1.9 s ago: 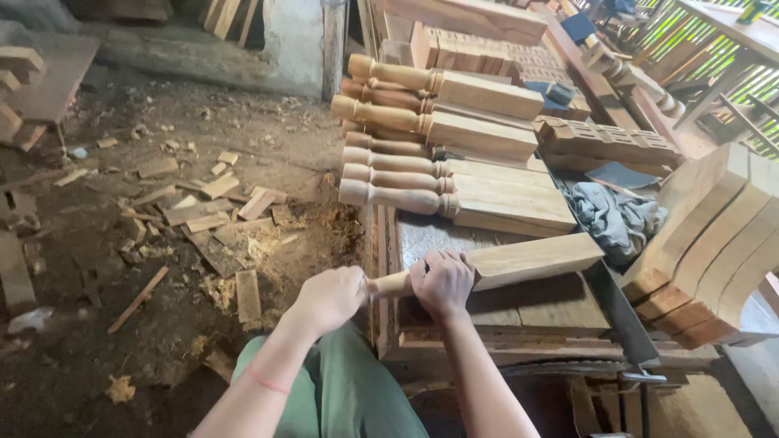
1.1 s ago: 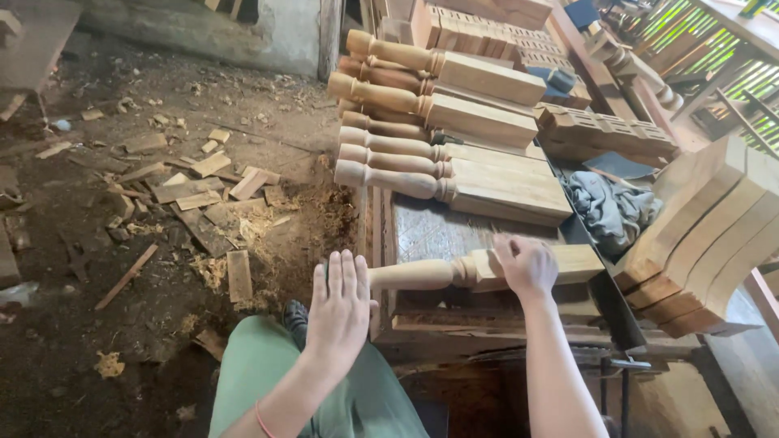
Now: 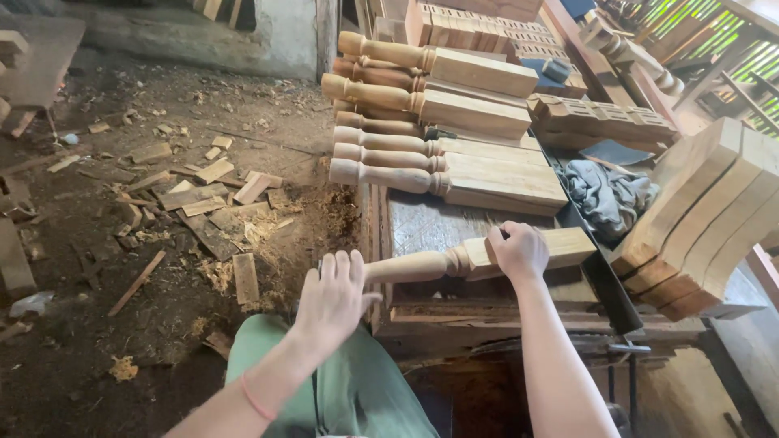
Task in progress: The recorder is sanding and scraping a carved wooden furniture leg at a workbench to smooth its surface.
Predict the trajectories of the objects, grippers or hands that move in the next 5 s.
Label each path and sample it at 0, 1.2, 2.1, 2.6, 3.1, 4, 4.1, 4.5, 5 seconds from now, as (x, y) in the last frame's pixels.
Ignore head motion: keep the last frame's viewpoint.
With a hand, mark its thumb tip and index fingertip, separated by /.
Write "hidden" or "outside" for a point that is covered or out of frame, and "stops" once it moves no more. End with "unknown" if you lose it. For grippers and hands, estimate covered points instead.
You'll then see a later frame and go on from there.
left hand: (377, 295)/(352, 250) (359, 276)/(355, 278) (359, 309)/(351, 304) (347, 301)/(352, 288) (336, 282)/(342, 261) (444, 277)/(441, 244) (422, 273)/(427, 242) (434, 275)/(432, 241) (434, 272)/(438, 242)
right hand: (494, 230)/(499, 236) (492, 233)/(497, 242) (496, 229)/(500, 238) (493, 229)/(498, 236) (490, 227)/(499, 238) (476, 257)/(497, 245) stops

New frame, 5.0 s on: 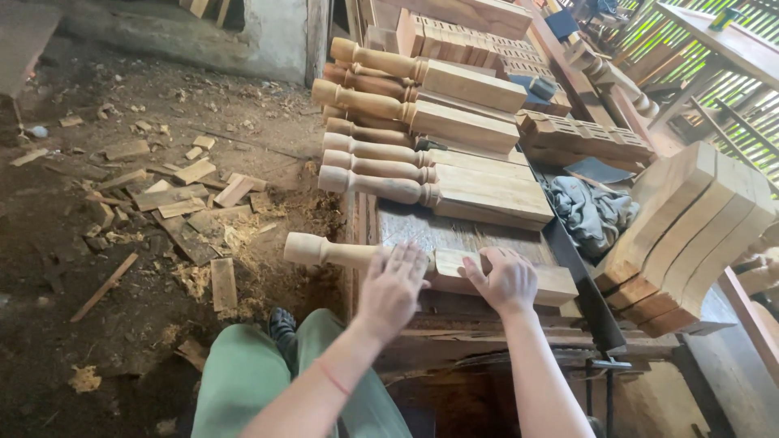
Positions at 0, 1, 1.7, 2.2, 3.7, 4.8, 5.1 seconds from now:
small dark sandpaper piece: hidden hidden hidden hidden hidden (390, 252) (333, 246)
left hand: (419, 282)/(423, 251) (422, 284)/(430, 255) (411, 281)/(427, 249) (428, 247)/(430, 243) (444, 269)/(431, 241) (426, 286)/(417, 251) (380, 264)/(367, 233)

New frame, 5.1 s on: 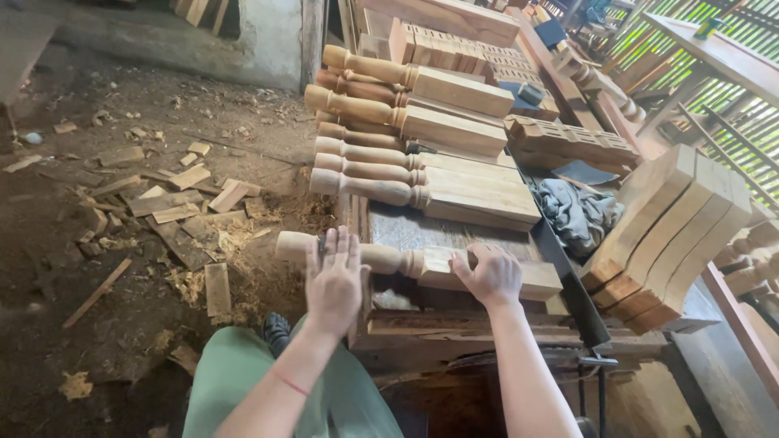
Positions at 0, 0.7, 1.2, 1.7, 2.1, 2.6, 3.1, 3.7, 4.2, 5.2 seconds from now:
pale turned wooden leg: (417, 264) (418, 267) (413, 267) (414, 268) (416, 267) (419, 262) (414, 243) stops
small dark sandpaper piece: (323, 247) (367, 255) hidden hidden hidden hidden hidden hidden hidden (380, 226)
left hand: (370, 264)/(356, 234) (405, 285)/(403, 253) (331, 254)/(320, 228) (296, 233)/(301, 221) (385, 254)/(373, 234) (410, 282)/(411, 250) (394, 249)/(384, 222) (399, 257)/(397, 230) (400, 264)/(405, 236) (408, 259)/(403, 229)
right hand: (454, 258)/(469, 252) (456, 260)/(472, 252) (455, 259)/(470, 252) (454, 261)/(470, 256) (453, 261)/(469, 253) (451, 253)/(468, 250) (444, 220)/(463, 234) (447, 217)/(461, 229) stops

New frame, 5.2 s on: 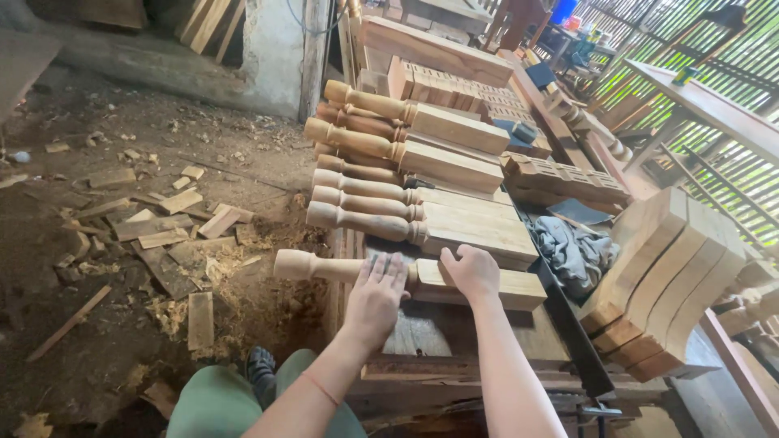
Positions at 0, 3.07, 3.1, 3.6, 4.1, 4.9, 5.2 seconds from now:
pale turned wooden leg: (414, 277) (431, 264) stops
yellowish turned wooden leg: (403, 153) (396, 123) (394, 118) (402, 203) (430, 314) (425, 332) (428, 325)
small dark sandpaper piece: (382, 260) hidden hidden hidden (233, 435) hidden hidden
right hand: (443, 253)/(459, 263) (417, 165)/(437, 137) (416, 163)/(437, 133) (431, 254)/(446, 209) (437, 332)/(466, 293) (445, 296)/(460, 321) (430, 300)/(452, 317)

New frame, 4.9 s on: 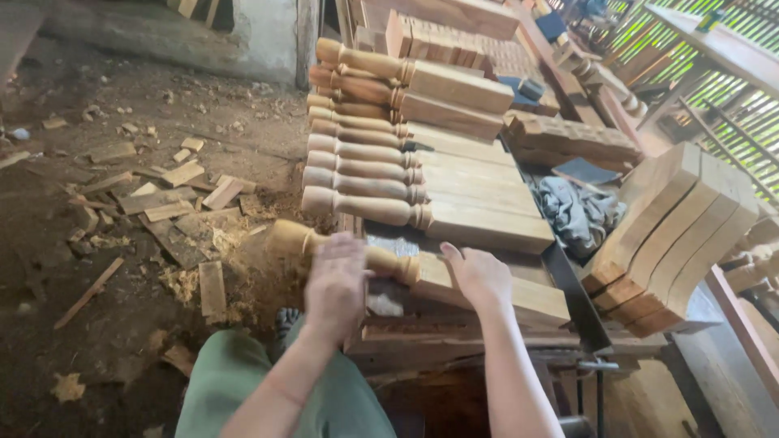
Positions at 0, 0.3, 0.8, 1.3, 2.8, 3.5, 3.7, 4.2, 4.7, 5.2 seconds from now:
small dark sandpaper piece: hidden hidden hidden hidden (339, 234) (344, 248) (341, 253) (353, 252) (365, 251) (376, 250)
left hand: (376, 272)/(367, 241) (368, 248)/(372, 236) (355, 247)/(350, 231) (356, 251)/(353, 233) (362, 257)/(361, 229) (361, 270)/(361, 239) (362, 276)/(359, 244) (376, 270)/(382, 244) (384, 265)/(389, 244) (372, 271)/(390, 246)
right hand: (439, 245)/(454, 269) (425, 249)/(446, 265) (426, 247)/(445, 264) (429, 246)/(446, 262) (449, 243)/(458, 266) (428, 260)/(448, 260) (423, 268)/(455, 270) (426, 239)/(449, 263) (425, 233)/(449, 258) (424, 232)/(450, 257)

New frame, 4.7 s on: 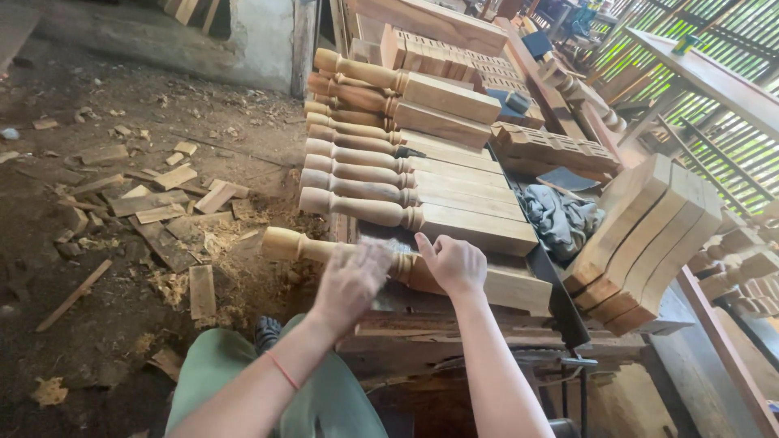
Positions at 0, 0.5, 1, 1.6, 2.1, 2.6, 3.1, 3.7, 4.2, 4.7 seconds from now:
small dark sandpaper piece: (359, 255) (369, 254) hidden hidden hidden (356, 278) hidden hidden hidden hidden
left hand: (377, 269)/(383, 248) (366, 274)/(383, 250) (372, 277)/(392, 253) (354, 267)/(359, 248) (356, 300)/(362, 268) (358, 309)/(380, 281) (348, 294)/(353, 264) (354, 283)/(352, 253) (358, 272)/(358, 241) (358, 269)/(357, 240)
right hand: (417, 237)/(441, 262) (417, 236)/(441, 261) (417, 238)/(443, 262) (429, 253)/(441, 266) (436, 256)/(441, 266) (440, 255)/(441, 264) (433, 256)/(441, 266) (437, 255)/(440, 263) (408, 285)/(435, 257) (415, 246)/(438, 256)

